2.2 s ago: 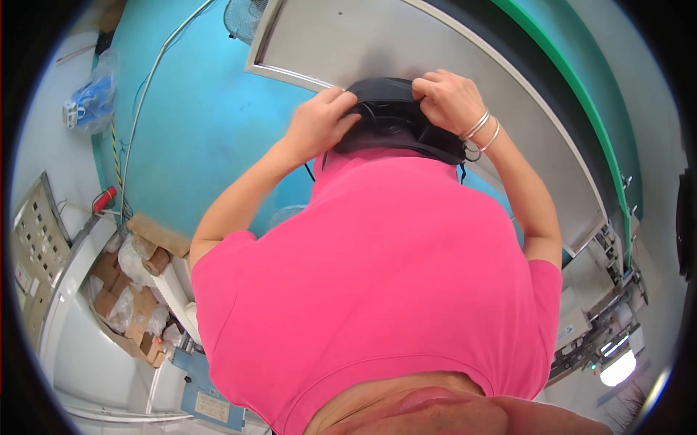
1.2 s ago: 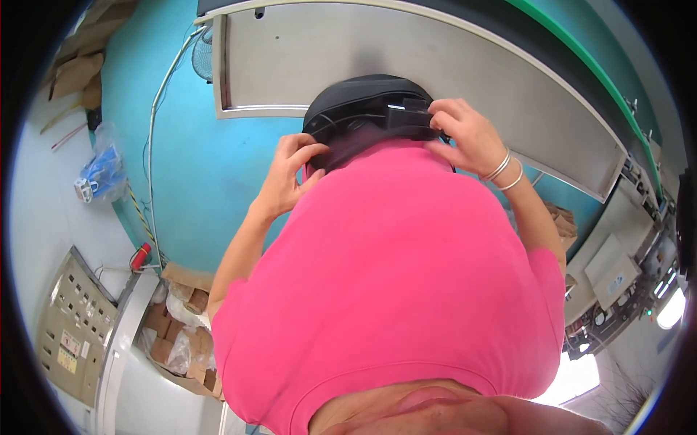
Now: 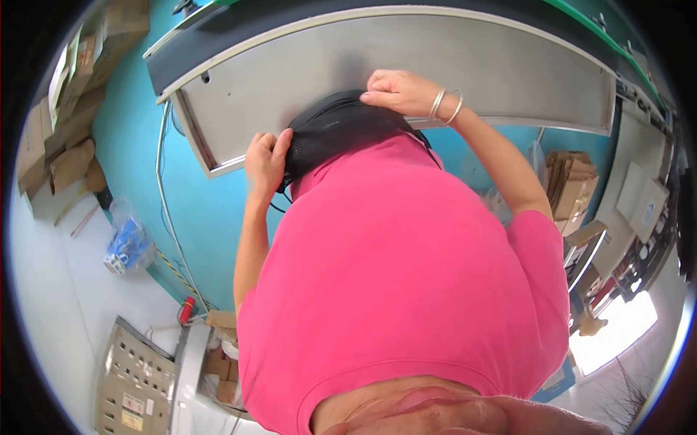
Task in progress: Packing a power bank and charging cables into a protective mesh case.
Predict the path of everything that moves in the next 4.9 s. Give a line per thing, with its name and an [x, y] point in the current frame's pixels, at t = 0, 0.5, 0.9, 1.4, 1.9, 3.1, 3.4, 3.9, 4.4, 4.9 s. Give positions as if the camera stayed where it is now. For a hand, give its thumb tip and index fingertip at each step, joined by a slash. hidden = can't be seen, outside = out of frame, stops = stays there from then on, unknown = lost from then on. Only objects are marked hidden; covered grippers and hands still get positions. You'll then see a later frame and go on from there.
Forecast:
black zippered mesh case: [340, 127] [362, 130] [360, 112] [344, 132] [339, 132] [345, 129] [351, 127] [359, 123] [353, 130] [350, 128]
left hand: [287, 131]/[275, 148] [376, 116]/[374, 106] [366, 155]/[376, 142] [380, 123]/[386, 118] [373, 90]/[371, 89] [377, 132]/[375, 132] [394, 132]/[385, 133] [360, 109]/[334, 114] [405, 111]/[397, 107] [408, 110]/[403, 106]
right hand: [366, 95]/[382, 101] [397, 139]/[397, 118] [396, 127]/[389, 121] [394, 143]/[393, 135] [401, 151]/[395, 145] [418, 135]/[415, 129] [419, 125]/[407, 113] [425, 104]/[425, 100] [428, 105]/[432, 96] [399, 129]/[406, 119]

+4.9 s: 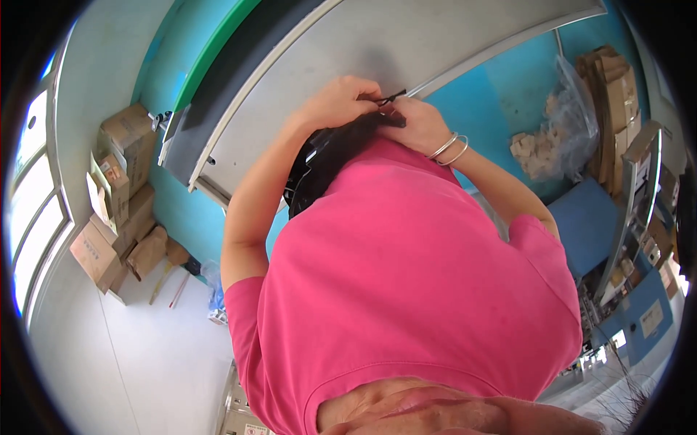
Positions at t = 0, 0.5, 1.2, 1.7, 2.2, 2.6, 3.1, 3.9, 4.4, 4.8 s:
black zippered mesh case: [334, 149] [333, 149] [339, 150] [330, 149] [329, 151] [335, 138] [334, 139] [346, 131] [336, 142] [330, 148]
left hand: [376, 106]/[373, 103] [369, 114]/[360, 118] [349, 125]/[347, 122] [372, 114]/[364, 111] [363, 115]/[353, 119] [318, 126]/[310, 132] [316, 127]/[311, 136] [319, 128]/[311, 134] [296, 145]/[294, 157] [297, 149]/[301, 156]
right hand: [382, 125]/[385, 111] [385, 131]/[384, 120] [373, 109]/[379, 114] [378, 112]/[380, 106] [387, 124]/[385, 119] [394, 122]/[390, 118] [385, 125]/[384, 123] [371, 108]/[380, 123] [382, 106]/[384, 118] [372, 103]/[380, 97]

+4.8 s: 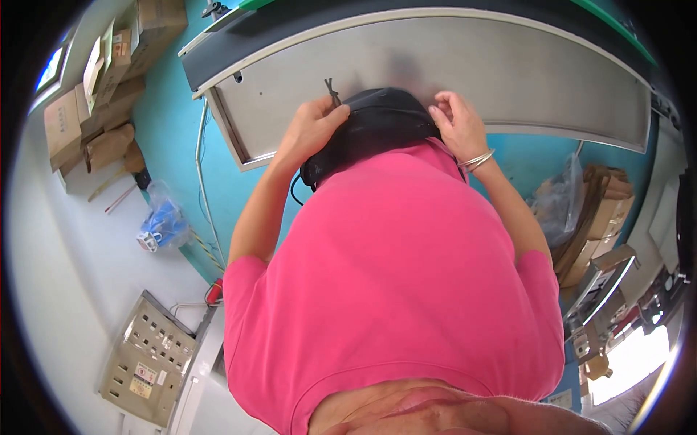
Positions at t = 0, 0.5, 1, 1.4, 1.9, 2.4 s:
black zippered mesh case: [370, 127] [368, 129] [368, 132] [362, 135] [352, 136] [354, 134]
left hand: [342, 111]/[338, 119] [340, 135]/[332, 128] [356, 124]/[360, 112] [348, 118]/[352, 111] [346, 111]/[349, 112] [344, 113]/[348, 108]
right hand: [429, 111]/[437, 109] [370, 99]/[371, 92] [384, 106]/[378, 103] [362, 107]/[348, 110] [370, 117]/[363, 105] [374, 111]/[365, 106]

